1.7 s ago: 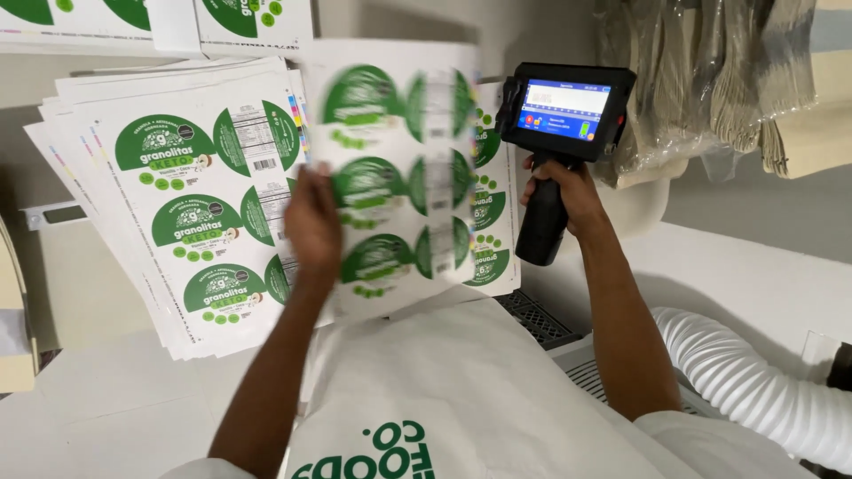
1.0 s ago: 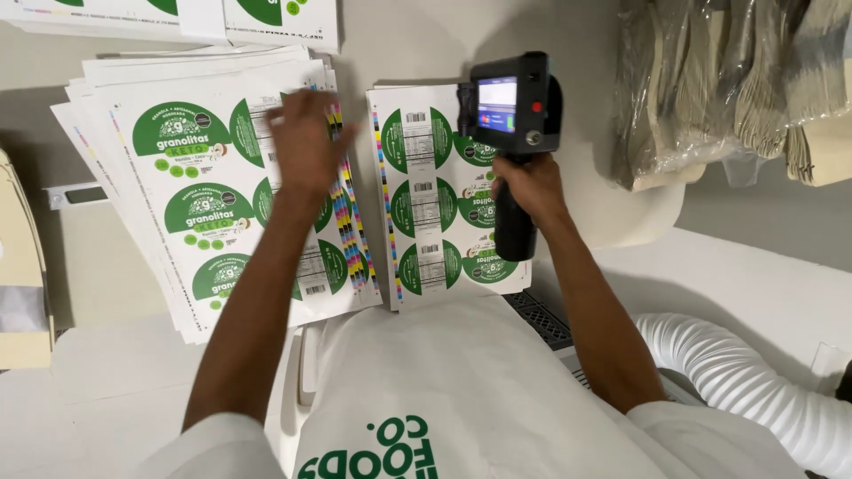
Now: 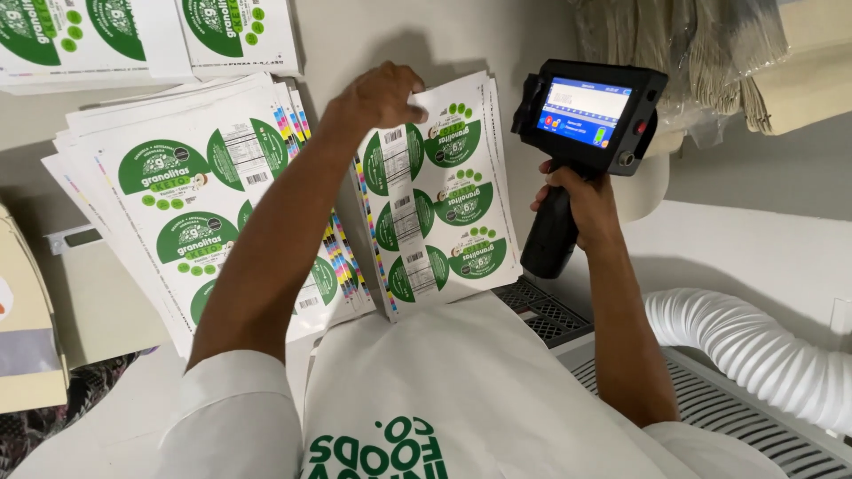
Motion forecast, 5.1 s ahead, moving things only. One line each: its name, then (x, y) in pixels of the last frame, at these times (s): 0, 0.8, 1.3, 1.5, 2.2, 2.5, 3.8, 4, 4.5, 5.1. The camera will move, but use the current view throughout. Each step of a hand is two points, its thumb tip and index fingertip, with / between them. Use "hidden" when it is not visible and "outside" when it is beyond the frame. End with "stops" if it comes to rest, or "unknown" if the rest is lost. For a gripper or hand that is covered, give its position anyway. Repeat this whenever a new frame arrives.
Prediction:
black handheld inkjet printer: (583, 140) (585, 160) (571, 154) (540, 137) (488, 114) (510, 167) (498, 258) (536, 257) (485, 263) (491, 200)
sheet of green granola labels: (437, 197) (442, 192) (438, 196) (438, 196) (438, 196) (438, 196) (432, 199) (425, 202) (228, 219) (222, 212)
left hand: (425, 120)/(419, 89) (469, 292)/(467, 287) (411, 119)/(393, 82) (391, 136)/(382, 96) (370, 128)/(364, 105) (378, 142)/(359, 126) (399, 215)/(376, 194) (380, 217)/(371, 210) (188, 226)/(133, 234) (381, 141)/(359, 98)
right hand: (550, 179)/(545, 170) (543, 195)/(540, 183) (540, 194)/(539, 187) (516, 179)/(518, 180) (470, 155)/(478, 170) (483, 203)/(502, 225) (480, 283)/(489, 301) (514, 283)/(515, 300) (481, 295)/(480, 298) (483, 240)/(484, 236)

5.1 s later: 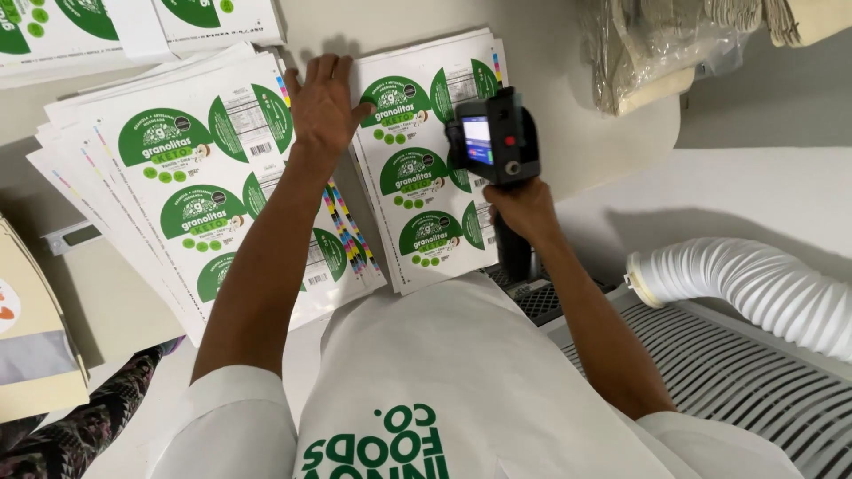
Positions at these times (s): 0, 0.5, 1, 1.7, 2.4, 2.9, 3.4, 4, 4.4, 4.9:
black handheld inkjet printer: (495, 157) (523, 127) (457, 71) (512, 55) (528, 68) (469, 149) (536, 164) (513, 216) (520, 218) (521, 207)
sheet of green granola labels: (435, 164) (435, 164) (435, 164) (262, 158) (188, 181) (188, 181) (188, 181) (188, 181) (188, 181) hidden
sheet of green granola labels: hidden hidden hidden (432, 155) (432, 155) (432, 155) (432, 155) (432, 161) (280, 176) (218, 203)
left hand: (374, 107)/(347, 62) (369, 102)/(347, 61) (363, 102)/(347, 66) (177, 192)/(183, 199) (364, 96)/(344, 63) (364, 94)/(345, 60) (384, 153)/(367, 138) (392, 175)/(369, 156) (205, 203)/(201, 199) (273, 159)/(240, 138)
right hand: (490, 200)/(491, 196) (513, 165)/(512, 171) (455, 116)/(456, 129) (478, 104)/(497, 110) (511, 111)/(512, 111) (468, 186)/(468, 196) (513, 196)/(522, 215) (494, 245)/(502, 263) (505, 250)/(507, 266) (514, 242)/(512, 251)

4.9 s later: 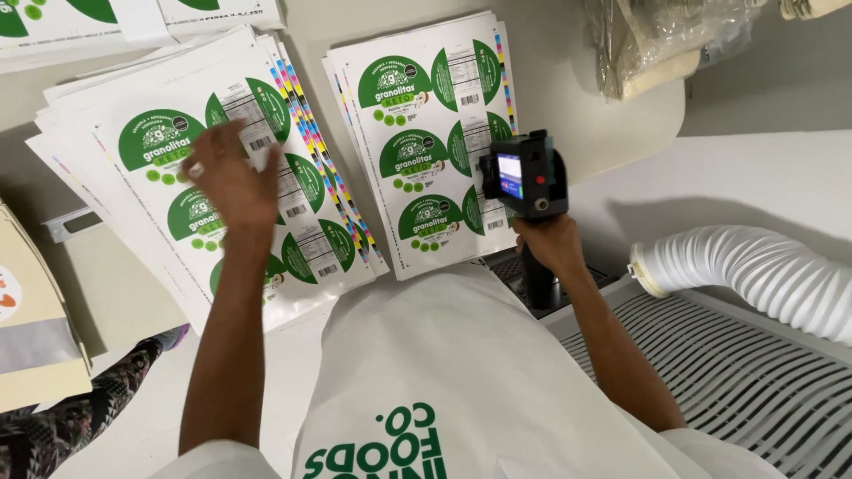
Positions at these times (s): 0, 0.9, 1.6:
black handheld inkjet printer: (526, 193) (521, 89) (525, 32)
left hand: (277, 145)/(243, 124) (357, 75)/(341, 47) (393, 174)/(387, 185)
right hand: (520, 229)/(518, 238) (510, 129)/(507, 137) (511, 77)/(510, 84)

